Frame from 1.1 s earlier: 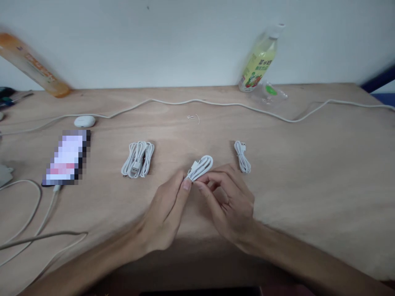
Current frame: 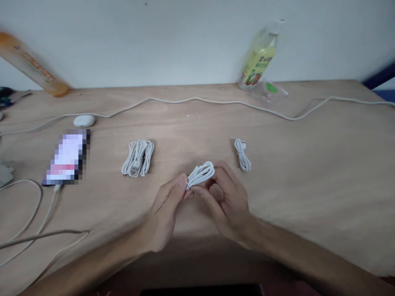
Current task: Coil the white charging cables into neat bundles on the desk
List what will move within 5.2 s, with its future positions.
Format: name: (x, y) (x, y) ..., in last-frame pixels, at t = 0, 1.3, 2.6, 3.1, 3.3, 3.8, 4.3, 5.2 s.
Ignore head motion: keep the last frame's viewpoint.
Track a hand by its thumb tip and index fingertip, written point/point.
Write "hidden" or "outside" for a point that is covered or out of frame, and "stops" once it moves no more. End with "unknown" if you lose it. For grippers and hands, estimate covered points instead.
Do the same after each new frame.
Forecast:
coiled white charging cable: (198, 175) (202, 167) (198, 164) (198, 163) (199, 163) (200, 166) (198, 175) (196, 184)
left hand: (187, 176)/(200, 190) (196, 174)/(203, 160) (194, 171)/(192, 165) (194, 170)/(192, 163) (194, 171)/(192, 164) (197, 175)/(195, 166) (200, 183)/(202, 173) (203, 190)/(203, 187)
right hand: (197, 183)/(195, 185) (201, 173)/(194, 177) (198, 174)/(200, 176) (196, 172)/(195, 178) (197, 170)/(197, 178) (198, 170)/(200, 177) (199, 176)/(204, 186) (199, 185)/(202, 189)

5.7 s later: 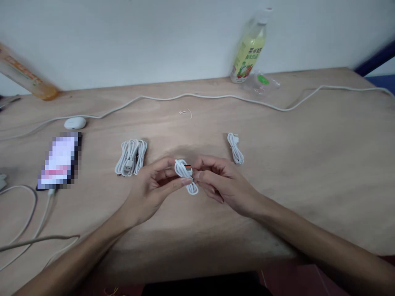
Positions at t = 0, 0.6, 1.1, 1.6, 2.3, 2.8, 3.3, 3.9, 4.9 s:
coiled white charging cable: (186, 175) (186, 176) (186, 173) (189, 175) (193, 176) (192, 174) (191, 174) (188, 172) (188, 183)
left hand: (194, 181)/(191, 177) (194, 182)/(192, 177) (195, 181)/(190, 170) (195, 175)/(190, 152) (182, 177)/(192, 171) (198, 176)/(199, 183) (196, 176)/(196, 182) (193, 176)/(190, 182) (195, 174)/(193, 189)
right hand: (190, 176)/(198, 183) (185, 172)/(201, 187) (186, 171)/(198, 183) (193, 175)/(196, 187) (193, 166)/(199, 179) (196, 172)/(205, 183) (196, 171)/(201, 183) (194, 170)/(198, 178) (198, 178)/(191, 182)

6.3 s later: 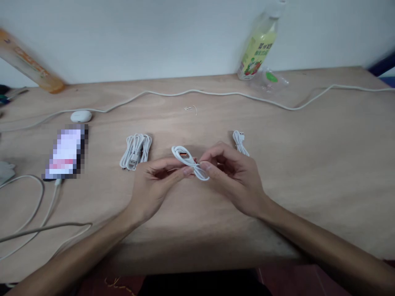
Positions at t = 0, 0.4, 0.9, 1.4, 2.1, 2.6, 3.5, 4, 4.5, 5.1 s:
coiled white charging cable: (190, 163) (188, 162) (187, 162) (184, 165) (185, 164) (188, 161) (190, 162) (191, 165) (192, 167) (197, 170)
left hand: (195, 170)/(196, 164) (199, 169)/(197, 165) (197, 171)/(201, 169) (199, 177)/(198, 169) (195, 176)/(205, 173) (200, 178)/(204, 173) (194, 177)/(199, 160) (195, 177)/(199, 161) (199, 179)/(205, 171) (201, 179)/(212, 172)
right hand: (198, 164)/(201, 169) (197, 165)/(200, 168) (194, 169)/(200, 170) (193, 173)/(199, 174) (195, 172)/(200, 173) (194, 169)/(203, 171) (192, 173)/(195, 172) (193, 171)/(195, 176) (190, 170)/(199, 179) (198, 161)/(195, 155)

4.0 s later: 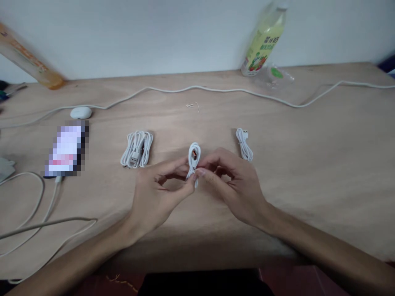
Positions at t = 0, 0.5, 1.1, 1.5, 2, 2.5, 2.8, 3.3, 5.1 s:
coiled white charging cable: (194, 163) (195, 165) (200, 168) (202, 161) (197, 158) (202, 157) (196, 157) (191, 159) (200, 169)
left hand: (198, 176)/(202, 159) (202, 177)/(208, 170) (204, 178)/(215, 170) (202, 175)/(209, 167) (197, 168)/(196, 154) (197, 165)/(201, 161) (195, 165)/(194, 158) (196, 166)/(192, 160) unknown
right hand: (196, 169)/(198, 174) (193, 168)/(202, 177) (201, 159)/(198, 152) (204, 154)/(204, 159) (208, 153)/(209, 156) (211, 149)/(209, 147) (206, 154)/(202, 153) (204, 154)/(198, 157) (206, 154)/(193, 159)

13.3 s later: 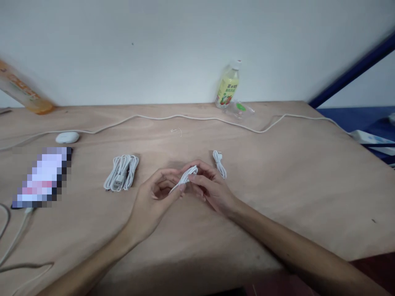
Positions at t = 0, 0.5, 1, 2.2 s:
right hand: (185, 175)/(182, 173) (185, 171)/(183, 172) (186, 169)/(191, 178) (186, 171)/(186, 177)

